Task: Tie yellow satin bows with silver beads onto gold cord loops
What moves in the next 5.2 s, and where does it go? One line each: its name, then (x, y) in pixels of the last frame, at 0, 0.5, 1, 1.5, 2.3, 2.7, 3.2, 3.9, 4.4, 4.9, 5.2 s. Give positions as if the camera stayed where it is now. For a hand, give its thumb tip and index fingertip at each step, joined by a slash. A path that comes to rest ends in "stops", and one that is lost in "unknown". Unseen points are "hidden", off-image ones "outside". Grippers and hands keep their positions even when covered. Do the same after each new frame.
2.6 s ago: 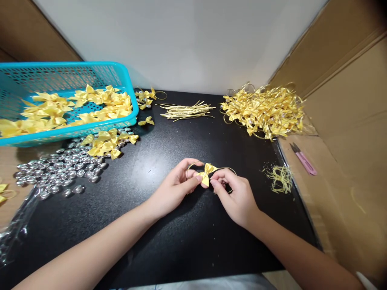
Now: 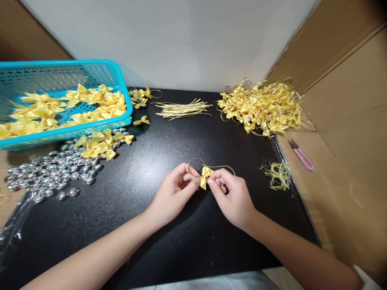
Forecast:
left hand: (202, 179)/(197, 181) (203, 180)/(196, 181) (202, 180)/(200, 179) (200, 182)/(212, 180) (196, 182)/(196, 186) (196, 180)/(195, 187) (200, 182)/(199, 190) (198, 179)/(200, 183) stops

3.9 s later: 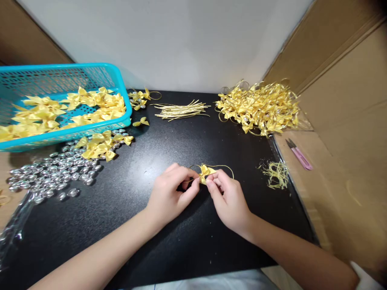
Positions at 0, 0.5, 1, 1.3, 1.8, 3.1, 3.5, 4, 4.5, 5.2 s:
yellow satin bow: (205, 173) (206, 174) (205, 173) (205, 174) (205, 174) (199, 185) (201, 182) (203, 176) stops
left hand: (197, 179)/(199, 182) (201, 179)/(201, 184) (198, 178)/(199, 182) (200, 179)/(200, 184) (200, 178)/(199, 186) (195, 175)/(197, 175) (196, 173)/(196, 172) (203, 185)/(203, 180) (198, 182)/(200, 183) (199, 181)/(199, 184)

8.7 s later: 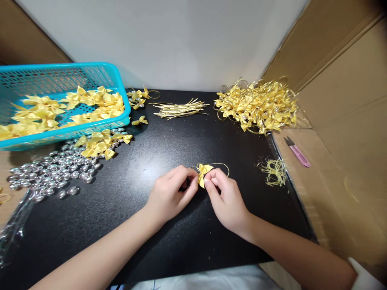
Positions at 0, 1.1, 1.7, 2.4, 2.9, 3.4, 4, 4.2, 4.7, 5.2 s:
left hand: (196, 179)/(197, 180) (198, 179)/(199, 185) (197, 178)/(197, 181) (197, 178)/(197, 183) (196, 178)/(196, 182) (199, 181)/(200, 185) (202, 177)/(201, 185) (199, 174)/(197, 183) (199, 181)/(198, 186) (201, 184)/(202, 189)

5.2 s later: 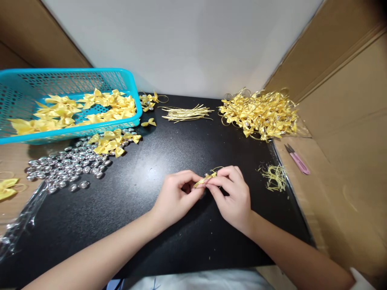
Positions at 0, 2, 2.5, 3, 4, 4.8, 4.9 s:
yellow satin bow: (204, 180) (193, 166) (193, 167) (195, 163) hidden hidden hidden
gold cord: (217, 168) (251, 166) (253, 166) (252, 165) (222, 172) (218, 165) (217, 166)
left hand: (204, 185)/(206, 189) (194, 171)/(185, 181) (191, 167)/(184, 181) (190, 164)/(176, 176) (223, 165)/(230, 170) (220, 164)/(222, 181) (219, 163)/(224, 181)

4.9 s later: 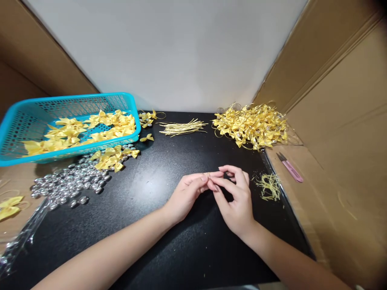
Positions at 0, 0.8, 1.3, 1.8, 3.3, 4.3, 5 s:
gold cord: (209, 177) (214, 177) (209, 173) (205, 176) (206, 173) (207, 179) (203, 185)
left hand: (210, 175)/(215, 192) (215, 183)/(228, 193) (209, 177)/(207, 196) (207, 179)/(200, 194) (201, 175)/(198, 192) (200, 177)/(198, 193) (202, 183)/(191, 197)
right hand: (216, 185)/(208, 180) (216, 182)/(210, 174) (216, 182)/(208, 173) (212, 183)/(206, 182) (215, 180)/(207, 178) (218, 180)/(214, 185) (212, 183)/(205, 188)

